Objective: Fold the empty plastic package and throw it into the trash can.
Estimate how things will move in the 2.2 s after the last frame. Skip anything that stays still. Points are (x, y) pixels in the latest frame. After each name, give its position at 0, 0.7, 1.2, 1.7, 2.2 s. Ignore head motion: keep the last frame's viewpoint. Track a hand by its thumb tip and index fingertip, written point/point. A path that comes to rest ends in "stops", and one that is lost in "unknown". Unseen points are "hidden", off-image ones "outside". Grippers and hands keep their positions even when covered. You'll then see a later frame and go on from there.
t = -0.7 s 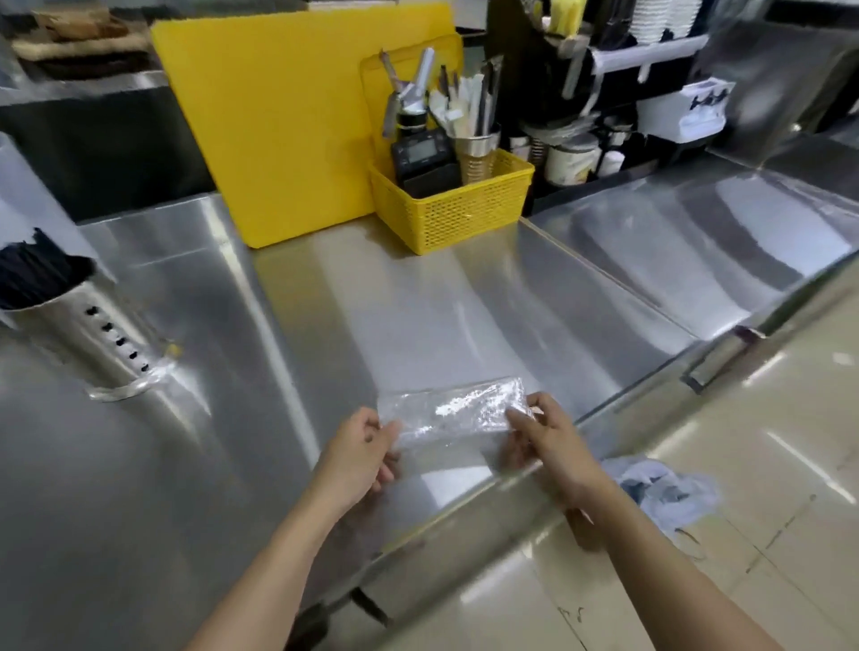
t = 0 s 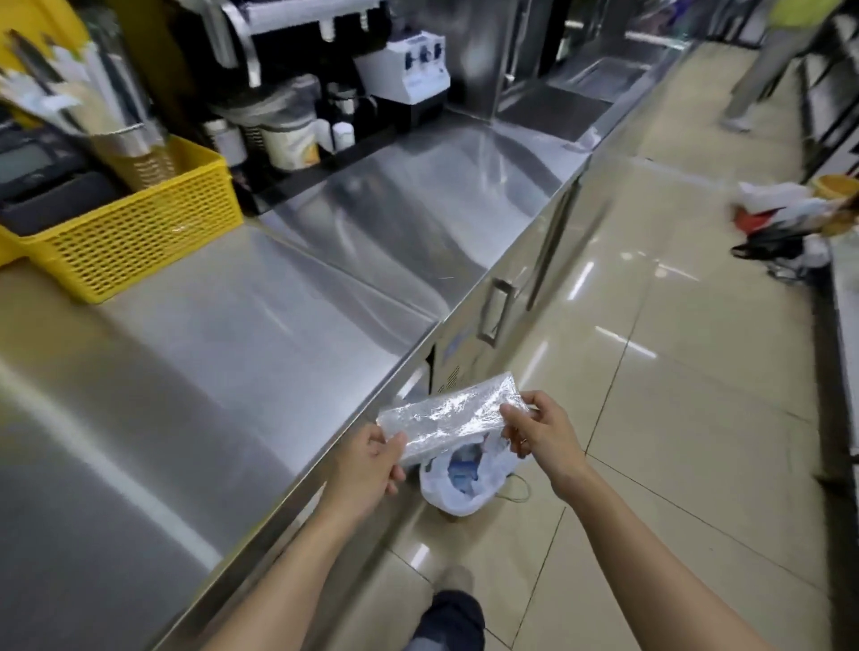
folded clear plastic package: (451, 419) (502, 393) (486, 440) (468, 470) (482, 443)
left hand: (403, 431)/(399, 443) (471, 410)/(464, 421) (464, 450)/(457, 445) (464, 479)/(461, 487) (481, 446)/(468, 431)
right hand: (500, 406)/(506, 409) (539, 385)/(544, 387) (511, 426)/(517, 422) (487, 458)/(483, 448) (493, 435)/(489, 421)

